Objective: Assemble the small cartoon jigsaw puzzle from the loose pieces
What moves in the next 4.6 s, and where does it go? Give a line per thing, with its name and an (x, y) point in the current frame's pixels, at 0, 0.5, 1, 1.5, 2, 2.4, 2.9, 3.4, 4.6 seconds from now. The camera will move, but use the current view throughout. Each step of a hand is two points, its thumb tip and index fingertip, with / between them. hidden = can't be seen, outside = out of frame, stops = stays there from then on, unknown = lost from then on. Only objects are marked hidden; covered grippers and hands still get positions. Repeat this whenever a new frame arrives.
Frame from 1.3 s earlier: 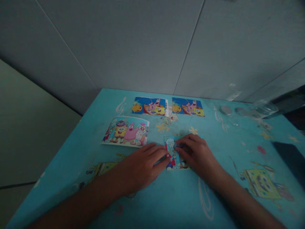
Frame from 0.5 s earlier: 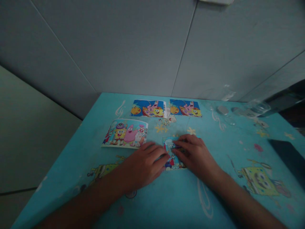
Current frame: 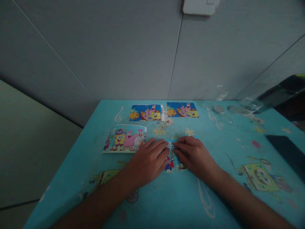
right hand: (176, 151)/(172, 146) (177, 150)/(172, 144) (177, 148)/(172, 142) (175, 145)/(169, 139) (174, 140)/(171, 140) (174, 140)/(172, 140) (175, 141)/(173, 141) (174, 142)/(173, 143) (174, 143)/(174, 143)

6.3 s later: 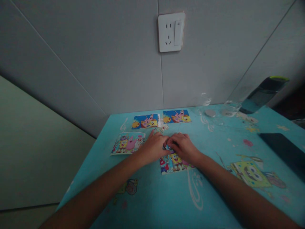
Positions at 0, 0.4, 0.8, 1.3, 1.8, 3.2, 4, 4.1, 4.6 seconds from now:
small light-blue puzzle piece: (168, 148) (168, 147) (168, 148) (168, 148) (167, 148) (168, 140) (166, 146) stops
right hand: (169, 144)/(168, 146) (169, 145)/(168, 146) (169, 145)/(169, 146) (169, 144)/(170, 147) (169, 144)/(169, 147) (172, 140)/(171, 140) (169, 146)/(168, 147) stops

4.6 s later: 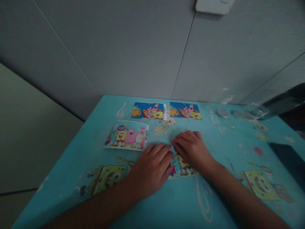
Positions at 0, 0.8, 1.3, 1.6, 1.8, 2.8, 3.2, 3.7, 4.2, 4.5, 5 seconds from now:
small light-blue puzzle piece: (173, 146) (176, 146) (174, 146) (172, 146) (172, 146) (175, 145) (175, 145) (175, 145) (176, 152) (176, 154) (172, 154)
left hand: (172, 166)/(174, 155) (173, 166)/(177, 152) (170, 166)/(175, 152) (169, 166)/(173, 151) (170, 166)/(174, 152) (170, 166)/(176, 151) (171, 166)/(176, 151) (172, 168)/(174, 154) (171, 165)/(174, 153) (171, 165)/(174, 153) (165, 161)/(173, 152)
right hand: (174, 144)/(173, 145) (183, 150)/(177, 148) (181, 153)/(174, 149) (182, 153)/(174, 148) (182, 153)/(173, 148) (192, 152)/(183, 148) (189, 147)/(184, 142) (186, 158)/(181, 154) (180, 160)/(176, 151) (179, 159)/(177, 154) (174, 157)/(170, 155)

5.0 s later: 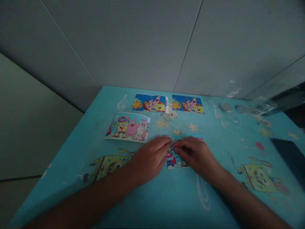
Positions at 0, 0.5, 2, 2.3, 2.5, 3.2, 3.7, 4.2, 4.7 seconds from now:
small light-blue puzzle piece: (173, 147) (174, 148) (172, 149) (172, 149) (173, 150) (176, 144) (176, 143) (174, 143) (172, 139)
right hand: (175, 149)/(171, 148) (177, 152)/(174, 150) (174, 155)/(171, 147) (174, 155)/(171, 146) (174, 155)/(171, 149) (178, 148)/(178, 144) (180, 146)/(177, 144) (179, 148)/(175, 147) (178, 147)/(169, 141)

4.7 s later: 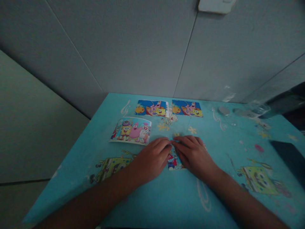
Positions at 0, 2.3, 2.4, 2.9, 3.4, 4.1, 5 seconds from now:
small light-blue puzzle piece: (173, 142) hidden (177, 146) (180, 144) (172, 148) stops
left hand: (169, 155)/(174, 149) (168, 153)/(169, 152) (169, 154)/(170, 153) (165, 155)/(168, 154) (168, 168)/(173, 158) stops

